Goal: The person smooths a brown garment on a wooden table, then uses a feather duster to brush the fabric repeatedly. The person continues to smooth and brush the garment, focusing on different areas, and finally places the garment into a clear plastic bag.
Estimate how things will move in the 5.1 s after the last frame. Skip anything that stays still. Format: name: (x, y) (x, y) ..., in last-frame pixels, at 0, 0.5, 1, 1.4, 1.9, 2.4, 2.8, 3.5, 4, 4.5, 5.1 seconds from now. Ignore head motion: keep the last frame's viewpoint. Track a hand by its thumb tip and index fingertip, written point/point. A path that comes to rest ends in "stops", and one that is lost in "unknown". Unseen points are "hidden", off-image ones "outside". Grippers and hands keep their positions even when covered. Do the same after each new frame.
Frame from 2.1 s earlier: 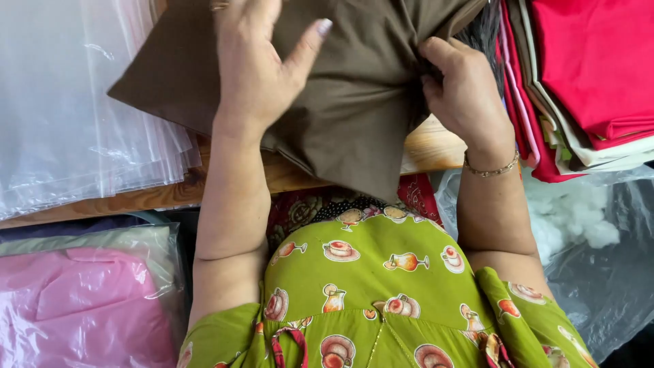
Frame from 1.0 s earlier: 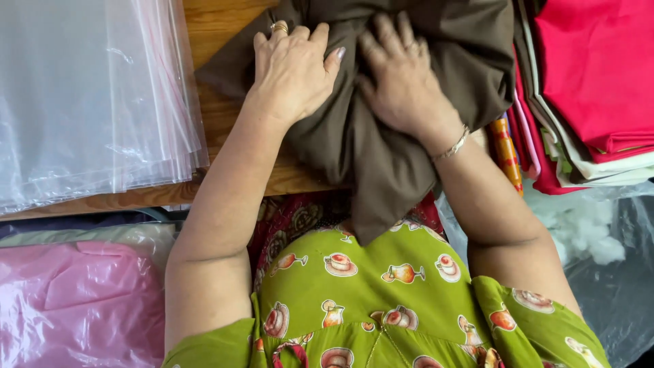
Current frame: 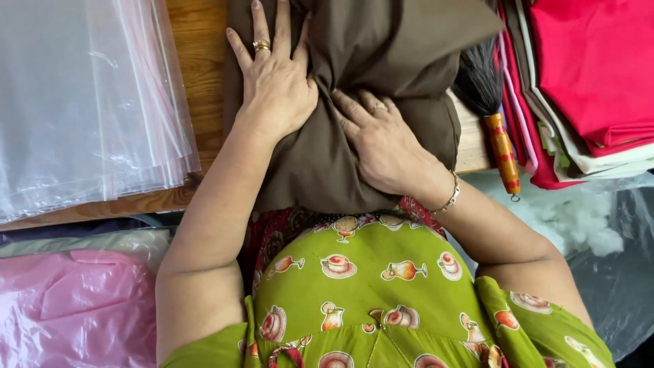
brown fabric cushion: (342, 87) (349, 80) (339, 76) (330, 78) (326, 78) (325, 74) (327, 69) (332, 45) (335, 48) (346, 44) (348, 27)
left hand: (305, 75)/(312, 15) (314, 80)/(311, 38) outside (315, 16)/outside (324, 43)/outside outside (298, 36)/outside (328, 136)/(315, 84) (280, 121)/(226, 86) (289, 134)/(298, 113) (311, 124)/(292, 86)
right hand: (343, 147)/(327, 103) (354, 93)/(354, 70) outside outside outside outside (329, 37)/(327, 17) (357, 105)/(343, 70) (392, 72)/(397, 42) (358, 133)/(365, 126) (325, 112)/(323, 106)

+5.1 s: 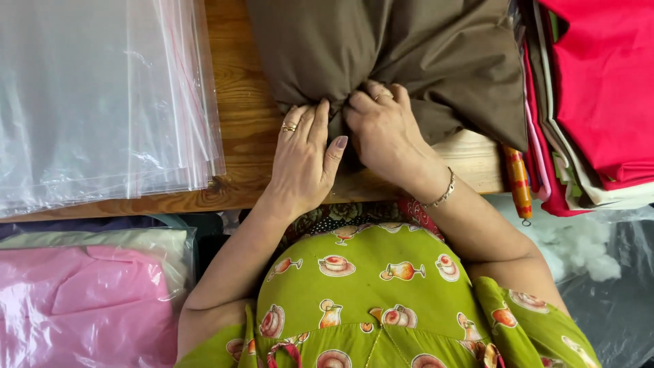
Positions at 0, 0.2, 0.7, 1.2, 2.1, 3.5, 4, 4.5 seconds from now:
brown fabric cushion: (386, 51) (390, 53) (395, 50) (401, 50) (373, 57) (379, 88) (365, 82) (373, 70)
left hand: (343, 140)/(327, 102) (348, 132)/(332, 111) (326, 135)/(332, 120) (328, 137)/(325, 130) (314, 128)/(313, 110) (379, 126)/(364, 85) (312, 55)/outside (283, 81)/(265, 93)
right hand: (354, 128)/(352, 122) (359, 139)/(367, 136) (409, 84)/(419, 84) (346, 113)/(346, 112) (380, 137)/(384, 133) (341, 58)/(323, 19) (446, 56)/(466, 40) (421, 51)/(436, 29)

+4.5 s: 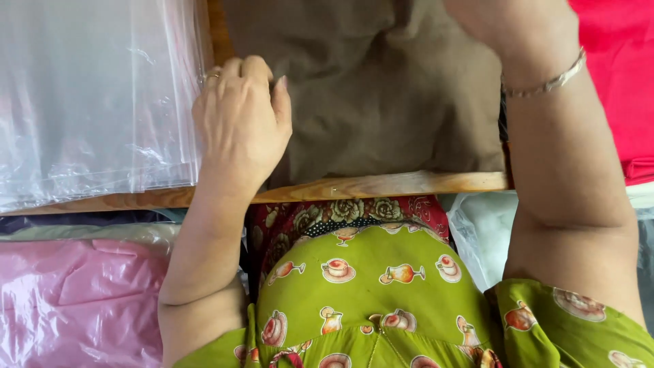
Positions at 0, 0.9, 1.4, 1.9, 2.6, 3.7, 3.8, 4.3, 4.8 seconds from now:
brown fabric cushion: (373, 66) (364, 65) (362, 100) (356, 99) (345, 94) (346, 75) stops
left hand: (283, 78)/(264, 90) (359, 97)/(342, 47) (347, 135)/(331, 95) (338, 34)/outside (323, 41)/outside outside outside (310, 3)/outside (326, 11)/outside
right hand: (423, 47)/(438, 25) (425, 68)/(430, 65) (433, 125)/(435, 113) (369, 70)/(373, 26) (346, 41)/(348, 24) (345, 22)/outside (331, 51)/(336, 32) (338, 51)/(344, 31) (398, 21)/(415, 22)

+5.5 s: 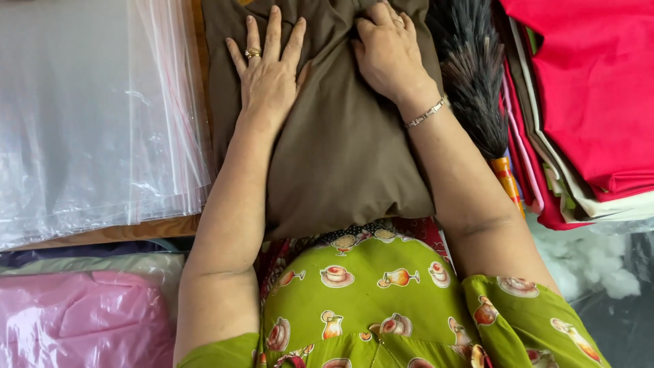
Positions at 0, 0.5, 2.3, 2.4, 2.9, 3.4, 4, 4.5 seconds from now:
brown fabric cushion: (327, 105) (327, 100) (331, 116) (331, 116) (334, 117) stops
left hand: (306, 61)/(303, 17) (281, 40)/(250, 22) (312, 76)/(318, 34) (326, 77)/(326, 47) (322, 77)/(313, 45) (323, 77)/(313, 38) (329, 77)/(313, 36) (326, 78)/(309, 42)
right hand: (353, 45)/(360, 41) (347, 47)/(341, 24) (361, 135)/(357, 101) (342, 156)/(339, 127) (329, 194)/(327, 179) (361, 182)/(369, 179) (367, 171)/(386, 166) (355, 187)/(368, 167)

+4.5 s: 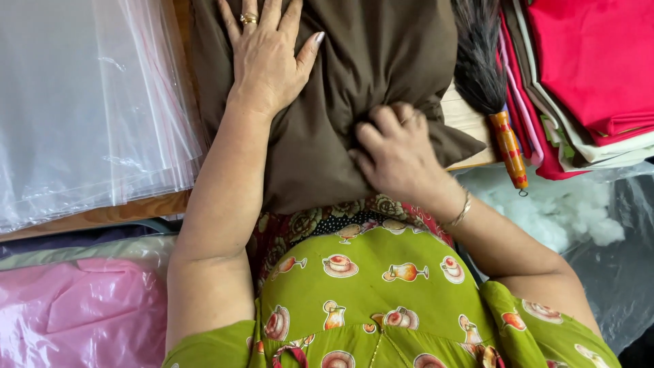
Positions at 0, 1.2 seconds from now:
right hand: (355, 149)/(368, 127) (426, 85)/(456, 95)

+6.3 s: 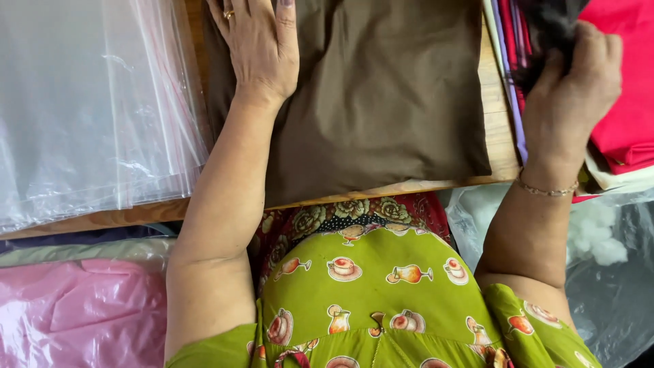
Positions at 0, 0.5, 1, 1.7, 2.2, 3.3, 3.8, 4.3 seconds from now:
brown fabric cushion: (347, 72) (351, 75) (349, 71) (350, 69) (353, 67) (357, 74) (354, 102) (352, 101)
black feather duster with orange handle: (552, 36) (487, 28) (407, 44) (447, 13) (485, 24) (464, 12) (360, 85) (394, 86)
left hand: outside (275, 7)/outside (265, 15)/outside (283, 0)/outside (286, 9)/outside (249, 24)/(251, 19) (285, 70)/(272, 57) (326, 83)/(284, 33)
right hand: (556, 58)/(570, 30) (501, 57)/(488, 20) (456, 74)/(436, 44) (467, 19)/(449, 3) (503, 63)/(498, 23) (506, 43)/(498, 30) (431, 121)/(402, 85) (447, 133)/(430, 95)

